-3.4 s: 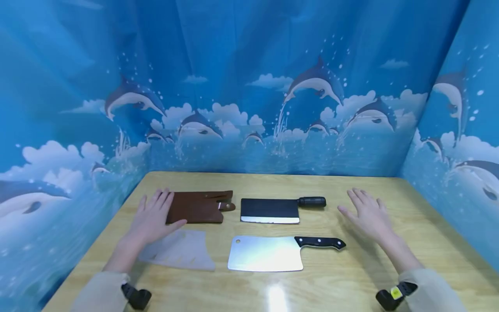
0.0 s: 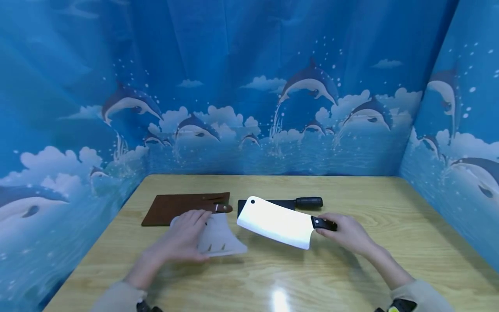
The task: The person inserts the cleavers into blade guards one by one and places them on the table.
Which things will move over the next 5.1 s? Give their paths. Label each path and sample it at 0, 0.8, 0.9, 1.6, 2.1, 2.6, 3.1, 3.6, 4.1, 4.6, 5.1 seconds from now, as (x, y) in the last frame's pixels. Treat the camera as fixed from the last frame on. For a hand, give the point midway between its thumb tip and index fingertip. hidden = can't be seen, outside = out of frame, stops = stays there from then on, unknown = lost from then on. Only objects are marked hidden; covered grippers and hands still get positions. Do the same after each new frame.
silver cleaver with riveted black handle: (285, 225) (284, 222) (284, 222) (286, 223) (290, 234) (291, 242) (292, 246) (294, 253) (293, 260) (291, 262) (287, 262)
translucent white plastic blade guard: (211, 236) (218, 235) (219, 235) (223, 235) (223, 235) (223, 242) (223, 246) (224, 255) (226, 261) stops
left hand: (212, 235) (219, 235) (220, 233) (224, 234) (223, 234) (223, 241) (223, 244) (225, 254) (230, 259) stops
right hand: (316, 225) (314, 223) (314, 223) (314, 222) (317, 229) (316, 234) (315, 234) (316, 239) (316, 243) (315, 248) (309, 252)

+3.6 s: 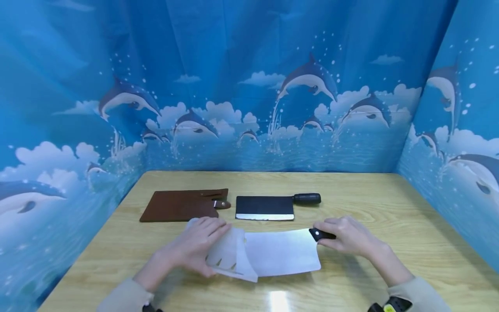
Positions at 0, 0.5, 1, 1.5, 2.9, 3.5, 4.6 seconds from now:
silver cleaver with riveted black handle: (292, 250) (291, 257) (289, 258) (284, 259) (250, 245) (246, 245) (232, 245)
left hand: (223, 250) (228, 256) (229, 256) (225, 255) (237, 246) (233, 247) (222, 246)
right hand: (314, 236) (314, 240) (313, 244) (307, 249) (271, 236) (271, 236) (268, 240)

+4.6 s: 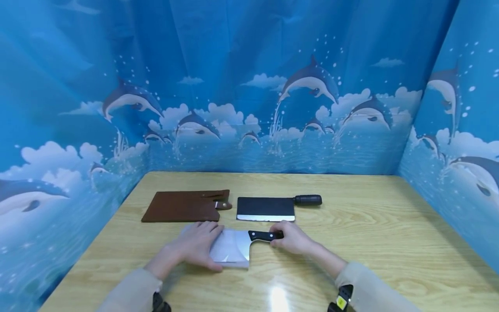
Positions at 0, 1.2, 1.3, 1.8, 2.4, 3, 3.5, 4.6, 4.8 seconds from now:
brown leather cleaver sheath: (186, 206) (186, 206) (186, 206) (186, 206) (189, 206) (188, 209) (188, 210) (198, 214) (201, 215)
left hand: (224, 247) (195, 215) (191, 211) (184, 200) (197, 206) (196, 210) (194, 210) (205, 211) (209, 213)
right hand: (269, 241) (298, 215) (303, 210) (319, 196) (308, 195) (305, 198) (305, 198) (299, 207) (300, 208)

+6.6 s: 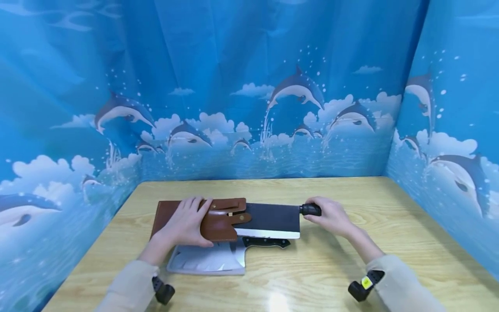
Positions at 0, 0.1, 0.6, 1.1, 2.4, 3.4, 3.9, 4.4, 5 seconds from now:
black-bladed cleaver: (275, 219) (273, 219) (265, 218) (262, 218) (261, 212) (269, 207) (268, 207) (274, 205) (273, 202)
brown leather cleaver sheath: (203, 220) (205, 220) (207, 220) (207, 220) (211, 219) (220, 219) (219, 219) (226, 218) (225, 216)
left hand: (212, 221) (214, 221) (216, 220) (216, 221) (221, 219) (230, 220) (229, 219) (235, 219) (236, 217)
right hand: (305, 212) (303, 212) (292, 210) (289, 212) (278, 204) (272, 204) (276, 204) (274, 202) (272, 198)

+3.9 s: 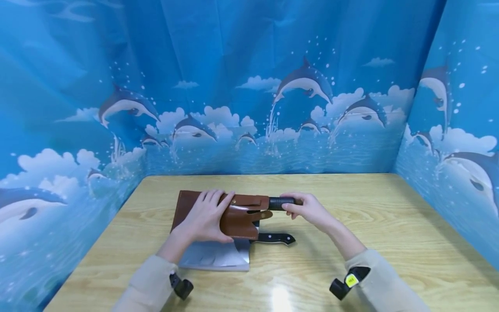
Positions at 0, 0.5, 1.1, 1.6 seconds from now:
black-bladed cleaver: (273, 204) (279, 203) (278, 199) (278, 194)
brown leather cleaver sheath: (223, 216) (230, 215) (230, 213) (231, 207)
left hand: (233, 216) (240, 215) (240, 214) (241, 207)

